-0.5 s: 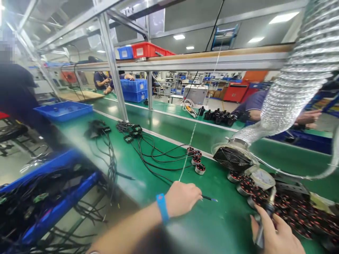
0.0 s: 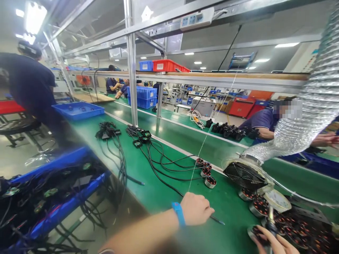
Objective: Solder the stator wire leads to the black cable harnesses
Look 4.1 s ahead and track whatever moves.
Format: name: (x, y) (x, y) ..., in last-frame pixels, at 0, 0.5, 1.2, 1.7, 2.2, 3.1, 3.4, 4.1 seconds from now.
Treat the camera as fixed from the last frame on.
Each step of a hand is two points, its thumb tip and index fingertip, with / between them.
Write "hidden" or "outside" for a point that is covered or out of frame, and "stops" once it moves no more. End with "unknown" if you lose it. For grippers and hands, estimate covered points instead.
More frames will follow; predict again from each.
grey soldering iron: hidden hidden (248, 235) (241, 226) (244, 224) (250, 220) (256, 226) (251, 223)
copper-wound stator: hidden hidden (234, 225) (223, 215) (227, 213) (232, 211) (233, 218) (240, 216)
black cable harness: (155, 171) (150, 172) (159, 179) (155, 175) (163, 175) (197, 177) (183, 174) (198, 183)
thin solder wire: (210, 131) (210, 134) (208, 132) (210, 128) (211, 134) (232, 133) (226, 135) (223, 130)
left hand: (215, 213)/(207, 213) (210, 208)/(203, 209) (217, 211)/(209, 216) (222, 204)/(222, 204) (219, 202)/(216, 204) (242, 207)/(232, 210) (236, 209)/(234, 212) (245, 221)/(230, 217)

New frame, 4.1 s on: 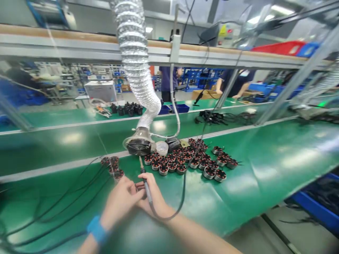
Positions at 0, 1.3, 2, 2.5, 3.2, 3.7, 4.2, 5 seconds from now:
grey soldering iron: (147, 186) (142, 183) (133, 185) (132, 187) (134, 185) (132, 191) (139, 185) (146, 189)
copper-wound stator: (140, 188) (132, 188) (122, 192) (124, 188) (122, 188) (123, 188) stops
black cable harness: (34, 245) (15, 251) outside (7, 247) outside outside outside outside
thin solder wire: (93, 116) (85, 115) (82, 110) (82, 109) (84, 113) (82, 117) (78, 119) (79, 122)
left hand: (143, 188)/(134, 197) (127, 207)/(129, 210) (119, 191)/(121, 194) (117, 188)/(117, 194) (120, 195)/(119, 201) (121, 197)/(120, 202) (119, 192)/(117, 197) (119, 189)/(118, 195)
right hand: (133, 202)/(140, 177) (133, 193)/(132, 178) (123, 187)/(124, 176) (119, 189)/(123, 182) (123, 187)/(124, 181) (122, 191)/(121, 184) (132, 182)/(129, 176) (135, 186)/(130, 192)

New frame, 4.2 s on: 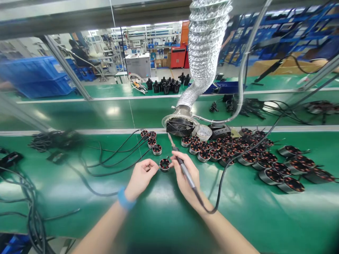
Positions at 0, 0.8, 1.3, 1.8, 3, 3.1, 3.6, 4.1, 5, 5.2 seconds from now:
grey soldering iron: (183, 167) (192, 173) (198, 172) (177, 164) (172, 168) (171, 169) (199, 171) (195, 172) (193, 172) (186, 172)
thin solder wire: (127, 88) (128, 92) (128, 92) (127, 85) (133, 78) (133, 79) (132, 81) stops
right hand: (175, 161)/(172, 155) (179, 167)/(173, 170) (186, 163)/(178, 165) (169, 169)/(171, 150) (166, 165)/(162, 155) (166, 166)/(161, 156) (186, 163)/(180, 165) (182, 167)/(176, 170) (182, 165)/(176, 165) (178, 166)/(172, 162)

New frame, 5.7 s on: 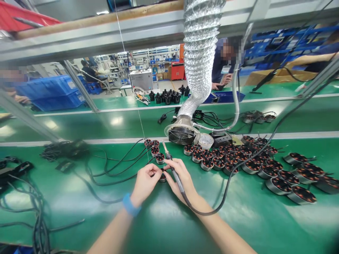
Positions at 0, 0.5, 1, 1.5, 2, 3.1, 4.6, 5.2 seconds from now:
grey soldering iron: (174, 172) (172, 176) (173, 175) (178, 176) (195, 178) (176, 174) (169, 177) (169, 174)
black cable harness: (94, 195) (94, 192) (96, 193) (96, 191) (98, 190) (97, 191) (77, 202) (78, 202)
left hand: (163, 171)/(161, 175) (164, 173)/(165, 176) (163, 170)/(163, 176) (163, 168)/(164, 171) (163, 168)/(163, 171) (162, 167)/(163, 171) (159, 175)/(160, 177) (156, 177)/(157, 180)
right hand: (168, 172)/(164, 161) (167, 173)/(162, 164) (169, 172)/(163, 164) (173, 170)/(168, 162) (184, 172)/(179, 173) (166, 179)/(167, 163) (168, 179)/(161, 167) (168, 178)/(161, 167)

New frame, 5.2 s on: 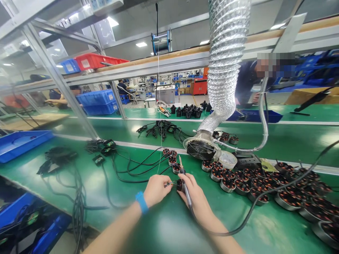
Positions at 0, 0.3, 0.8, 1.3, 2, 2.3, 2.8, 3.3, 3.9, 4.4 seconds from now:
copper-wound stator: (180, 186) (180, 186) (180, 185) (179, 186) (181, 186) (180, 185) (180, 185) (179, 183) (181, 181) (180, 177)
black cable harness: (108, 189) (110, 189) (102, 196) (99, 196) (105, 188) (103, 191) (108, 188) (105, 191) (116, 184) (118, 182)
thin solder wire: (160, 113) (160, 114) (152, 112) (147, 119) (156, 114) (151, 111) (157, 111) (155, 109) (160, 110) (165, 109)
left hand: (171, 186)/(172, 189) (175, 188)/(174, 184) (178, 185)/(174, 183) (177, 187)/(174, 190) (179, 188)/(175, 191) (178, 190)/(174, 185) (177, 187)/(176, 185) (176, 184)/(174, 186) (181, 179)/(179, 183) (178, 171)/(176, 176)
right hand: (184, 190)/(178, 177) (183, 190)/(178, 176) (179, 188)/(179, 175) (179, 189)/(177, 177) (181, 189)/(179, 176) (180, 188)/(179, 176) (181, 189)/(180, 175) (179, 186)/(181, 174) (178, 185)/(183, 173) (184, 182)/(185, 170)

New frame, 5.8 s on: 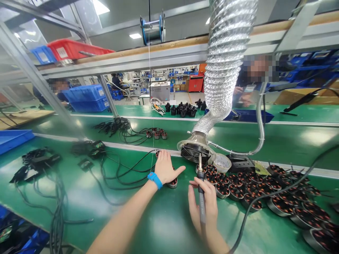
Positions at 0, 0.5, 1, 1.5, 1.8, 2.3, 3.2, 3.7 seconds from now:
copper-wound stator: (173, 183) (173, 183) (174, 183) (161, 172) (161, 170) (160, 173) (162, 168) (163, 166)
black cable harness: (117, 188) (117, 188) (116, 191) (109, 198) hidden hidden hidden hidden
left hand: (185, 167)/(169, 152) (173, 157)/(162, 148) (180, 189)/(179, 174) (167, 179)/(168, 156) (166, 177)/(167, 154) (158, 161)/(154, 164) (165, 179)/(171, 152) (166, 179)/(169, 153)
right hand: (193, 187)/(195, 178) (194, 188)/(196, 179) (195, 188)/(196, 179) (193, 189)/(194, 180) (194, 189)/(194, 180) (191, 189)/(192, 180) (190, 190)/(189, 182) (190, 191)/(190, 182)

